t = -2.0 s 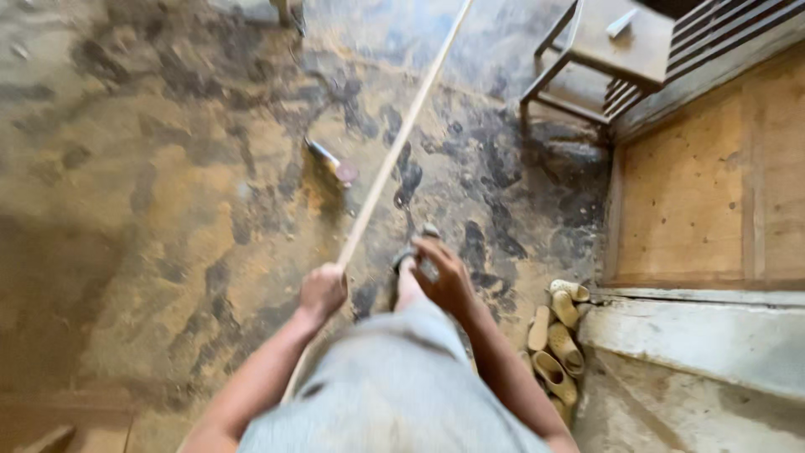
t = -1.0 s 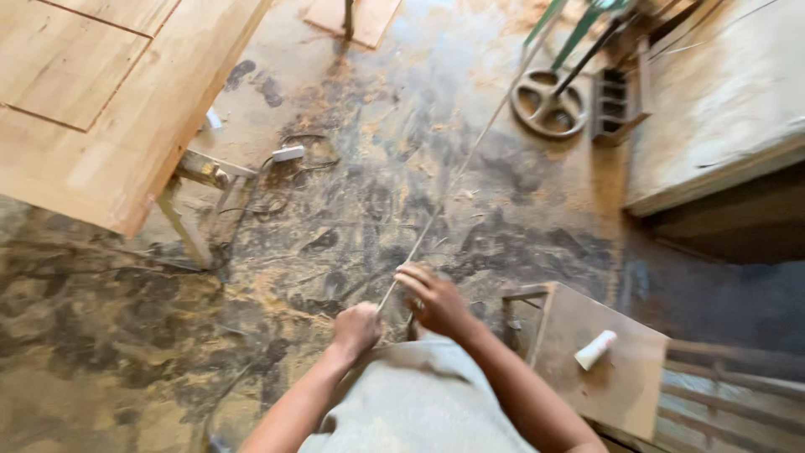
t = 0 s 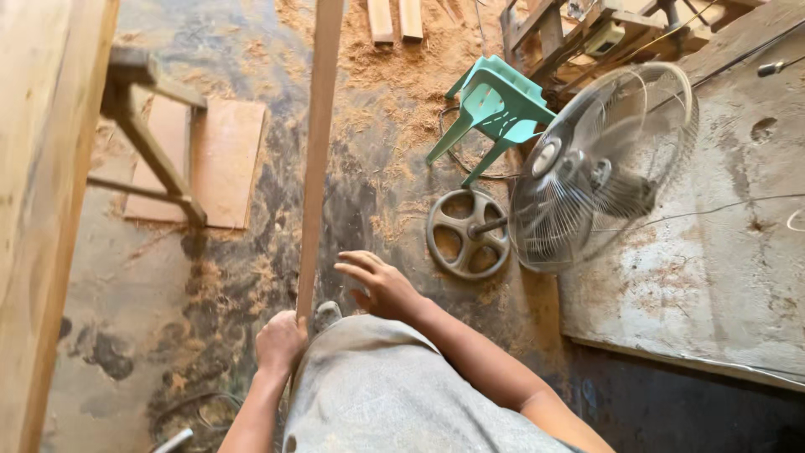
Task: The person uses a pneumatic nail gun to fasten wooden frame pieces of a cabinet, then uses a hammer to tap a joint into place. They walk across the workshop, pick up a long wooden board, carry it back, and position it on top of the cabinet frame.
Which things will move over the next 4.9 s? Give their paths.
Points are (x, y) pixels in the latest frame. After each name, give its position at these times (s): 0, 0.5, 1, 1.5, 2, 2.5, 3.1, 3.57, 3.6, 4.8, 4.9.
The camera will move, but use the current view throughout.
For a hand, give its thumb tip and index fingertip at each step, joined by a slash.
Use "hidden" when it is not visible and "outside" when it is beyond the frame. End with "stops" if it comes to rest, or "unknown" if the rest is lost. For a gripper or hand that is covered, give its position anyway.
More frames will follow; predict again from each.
long thin plywood strip: (317, 176) (295, 20) outside outside outside outside outside outside outside outside outside
left hand: (303, 316)/(296, 321) (286, 157)/(283, 163) (255, 34)/(250, 45) outside outside outside outside outside outside outside outside
right hand: (353, 293)/(337, 266) (343, 75)/(332, 45) outside outside outside outside outside outside outside outside outside

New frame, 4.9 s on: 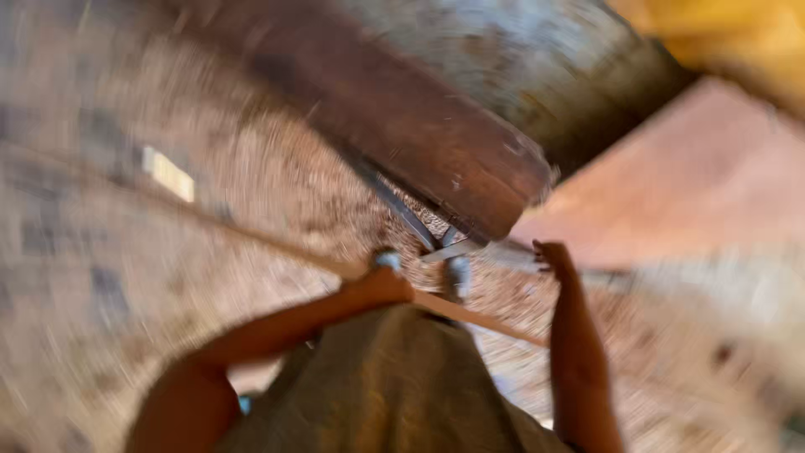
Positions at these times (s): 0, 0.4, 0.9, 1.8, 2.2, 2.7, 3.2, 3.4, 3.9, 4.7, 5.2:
long thin plywood strip: (346, 271) (373, 242) (394, 227) (478, 159) (492, 163) (472, 167) (477, 180) (475, 175) (480, 167) (475, 164) (469, 158)
left hand: (408, 292)/(404, 291) (493, 291)/(488, 290) (533, 289)/(530, 290) (563, 227)/(569, 220) (570, 208)/(568, 207) (553, 209)/(536, 192) (531, 203)/(510, 191) (525, 196)/(503, 185) (519, 175)/(495, 168) (485, 153)/(464, 147) (471, 139)/(450, 131)
right hand: (533, 228)/(536, 239) (538, 173)/(522, 189) (525, 179)/(514, 190) (648, 291)/(624, 251) (656, 283)/(648, 246) (621, 267)/(612, 237) (602, 261)/(591, 230) (595, 254)/(584, 222) (592, 236)/(575, 202) (558, 213)/(542, 181) (543, 200)/(527, 168)

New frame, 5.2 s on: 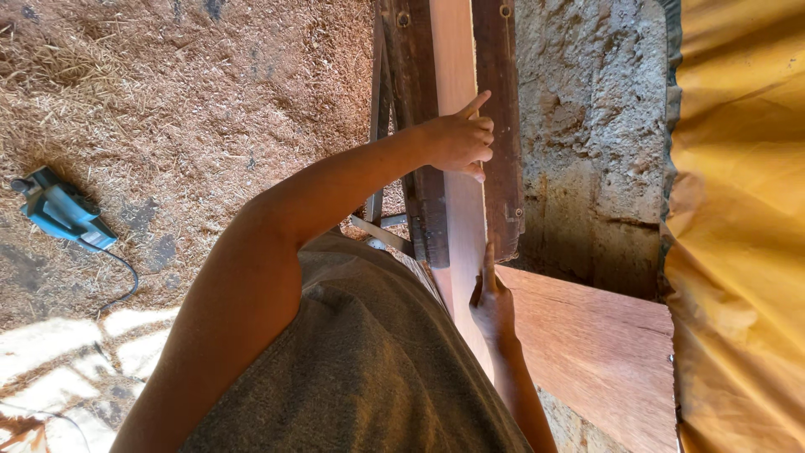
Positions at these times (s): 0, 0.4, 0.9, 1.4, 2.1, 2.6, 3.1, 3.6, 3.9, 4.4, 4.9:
long thin plywood strip: (464, 195) (461, 183) (456, 168) (452, 138) (439, 59) (433, 10) outside outside outside outside outside
left hand: (480, 184)/(472, 161) (479, 163)/(470, 140) (476, 128)/(469, 107) (472, 80)/(462, 59) outside outside outside outside outside outside outside
right hand: (480, 277)/(494, 245) (479, 259)/(495, 226) (475, 232)/(490, 196) (471, 193)/(486, 151) (457, 123)/(471, 74) (453, 76)/(468, 23) (453, 26)/outside outside outside outside outside

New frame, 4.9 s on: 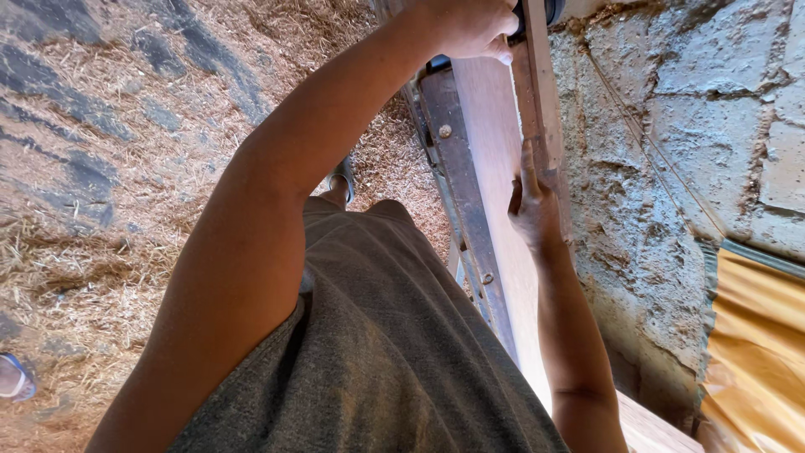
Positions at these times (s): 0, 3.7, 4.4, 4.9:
long thin plywood strip: (498, 182) outside outside outside
right hand: (519, 180)/(532, 146) outside outside outside

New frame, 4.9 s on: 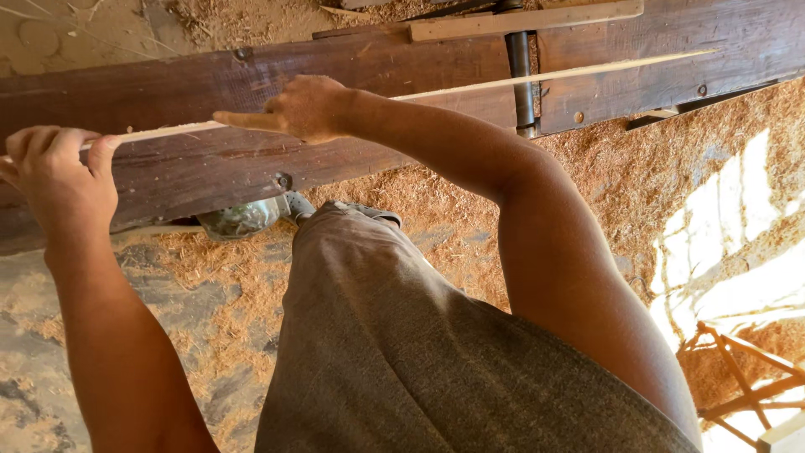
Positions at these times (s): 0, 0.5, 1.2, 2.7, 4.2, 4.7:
long thin plywood strip: (302, 112) (304, 113) (309, 114) (367, 232) (697, 198) (758, 169)
left hand: (105, 162)/(96, 165) (109, 165)/(100, 167) (100, 165)/(90, 165) (181, 226)/(155, 229) (618, 234)/(605, 227) (708, 199)/(693, 199)
right hand: (280, 120)/(220, 117) (285, 121)/(224, 116) (273, 122)/(217, 121) (336, 214)/(305, 201) (695, 299)/(696, 288) outside

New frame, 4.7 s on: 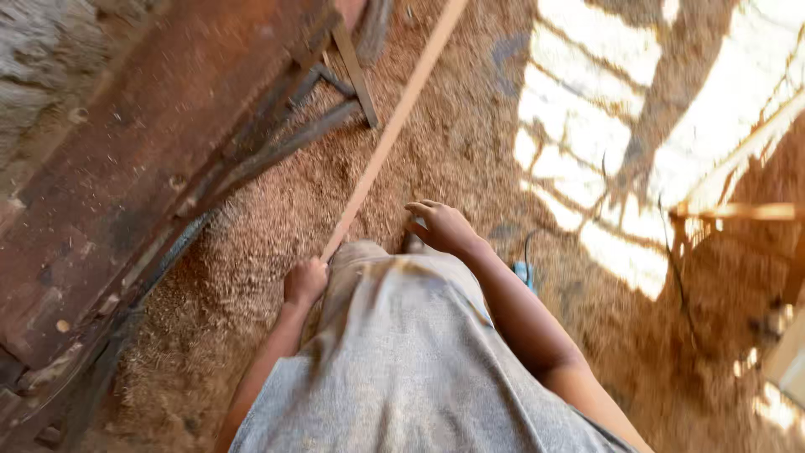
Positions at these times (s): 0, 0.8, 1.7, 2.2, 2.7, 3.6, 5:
long thin plywood strip: (371, 174) (358, 167) (327, 170) (317, 171) (355, 159) (390, 56) (295, 286)
left hand: (322, 262)/(317, 268) (368, 150)/(368, 158) (380, 67)/(380, 74) (368, 59)/(370, 66) (390, 72)/(391, 78) (392, 73)/(392, 71) (318, 259)/(293, 279)
right hand: (405, 226)/(405, 210) outside outside outside outside/(285, 6) (302, 10)/(314, 10) (317, 128)/(319, 120)

